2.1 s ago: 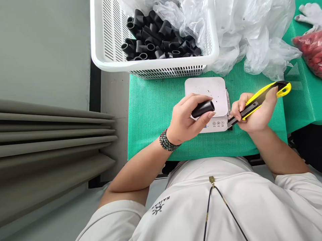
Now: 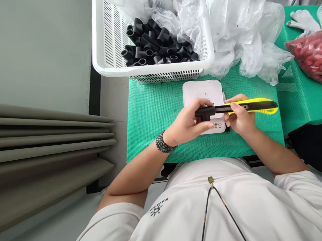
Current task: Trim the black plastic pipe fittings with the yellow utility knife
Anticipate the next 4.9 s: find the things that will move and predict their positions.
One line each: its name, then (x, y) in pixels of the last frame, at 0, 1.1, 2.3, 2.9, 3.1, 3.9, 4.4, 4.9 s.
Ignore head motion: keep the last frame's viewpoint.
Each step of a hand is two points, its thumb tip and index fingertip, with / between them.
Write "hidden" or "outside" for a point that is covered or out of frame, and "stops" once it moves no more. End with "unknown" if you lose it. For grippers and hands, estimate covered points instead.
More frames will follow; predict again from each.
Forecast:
yellow utility knife: (246, 107) (248, 110) (249, 113) (252, 113) (253, 114) (257, 114) (252, 111) (251, 117)
black plastic T pipe fitting: (205, 112) (206, 118) (207, 118) (209, 114) (208, 115) (209, 115) (212, 112) (211, 119)
left hand: (218, 127)/(212, 109) (216, 124)/(211, 109) (218, 128)/(214, 103) (213, 120)/(211, 106) (214, 120)/(212, 109) (218, 124)/(212, 118) (217, 121)/(217, 103) (210, 113)/(218, 104)
right hand: (231, 102)/(228, 104) (231, 107)/(228, 108) (222, 118)/(212, 113) (224, 114)/(214, 109) (224, 114)/(214, 109) (226, 115)/(216, 111) (226, 110)/(217, 106) (220, 119)/(212, 115)

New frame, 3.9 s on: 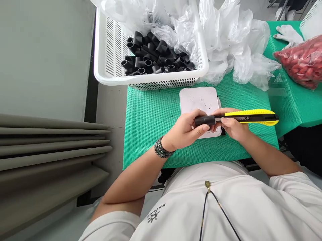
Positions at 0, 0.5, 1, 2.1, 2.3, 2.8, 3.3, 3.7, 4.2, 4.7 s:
yellow utility knife: (248, 118) (244, 116) (244, 121) (235, 112) (234, 110) (249, 116) (248, 117) (245, 116) (244, 120) (243, 121)
black plastic T pipe fitting: (204, 120) (207, 117) (206, 124) (195, 119) (196, 120) (201, 126) (202, 118) (205, 120) (207, 122) (207, 122)
left hand: (213, 129)/(207, 123) (212, 126)/(212, 109) (205, 119)/(213, 109) (199, 121)/(199, 103) (202, 123)/(202, 104) (213, 137)/(211, 122) (209, 120)/(207, 112) (209, 122)/(208, 114) (211, 126)/(211, 115) (207, 124)/(213, 115)
right hand: (220, 120)/(211, 116) (220, 115)/(212, 111) (215, 124)/(207, 120) (235, 99)/(230, 99) (236, 98)/(230, 98) (233, 104)/(231, 103) (225, 114)/(220, 112) (224, 115)/(217, 115) (224, 117)/(216, 116) (224, 119)/(215, 115)

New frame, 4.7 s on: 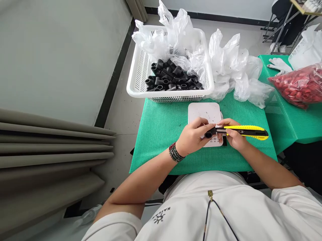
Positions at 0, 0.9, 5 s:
yellow utility knife: (241, 132) (240, 132) (239, 122)
black plastic T pipe fitting: (210, 132) (210, 130) (215, 123)
left hand: (211, 133)/(216, 126) (216, 140)/(215, 120) unknown
right hand: (225, 129)/(217, 126) (223, 130)/(217, 127) (224, 120)/(216, 120)

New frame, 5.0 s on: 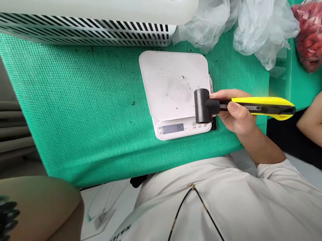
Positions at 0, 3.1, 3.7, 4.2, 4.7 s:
yellow utility knife: (255, 108) (257, 117) (264, 117) (263, 117) (265, 110)
black plastic T pipe fitting: (205, 106) (201, 116) (205, 114) (204, 113) (211, 105)
right hand: (227, 102)/(206, 98) (225, 114)/(204, 105) (227, 113)/(208, 105) (229, 112)/(210, 102) (236, 104)/(216, 94)

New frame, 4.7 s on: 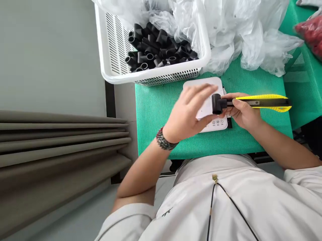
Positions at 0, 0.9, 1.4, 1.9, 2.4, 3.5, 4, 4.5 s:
yellow utility knife: (258, 102) (250, 112) (252, 110) (252, 111) (254, 104) (256, 111) (261, 104) (258, 104)
black plastic T pipe fitting: (218, 104) (211, 112) (215, 112) (211, 115) (218, 110) (215, 111) (211, 111) (213, 115)
left hand: (218, 118)/(220, 89) (210, 99)/(218, 96) (216, 119)/(221, 107) (220, 98)/(217, 112) (217, 113)/(221, 100) (220, 123)/(222, 107) (216, 115)/(216, 108) (222, 118)/(218, 107)
right hand: (232, 100)/(222, 97) (223, 110)/(216, 109) (225, 107)/(218, 104) (223, 111)/(214, 108) (230, 103)/(221, 102) (231, 109)/(222, 106) (236, 102)/(235, 101) (232, 105)/(232, 104)

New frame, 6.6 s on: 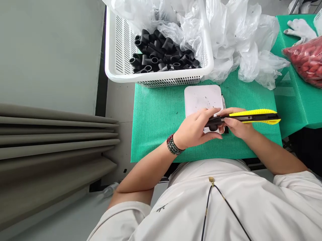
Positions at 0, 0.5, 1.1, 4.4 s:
yellow utility knife: (250, 117) (251, 114) (250, 116) (247, 110)
black plastic T pipe fitting: (213, 123) (217, 119) (212, 116) (214, 113)
left hand: (223, 142)/(222, 110) (220, 130)/(220, 112) (215, 124)/(214, 108) unknown
right hand: (224, 119)/(217, 116) (226, 115)/(219, 112) (225, 116)/(217, 114) (226, 108)/(220, 106)

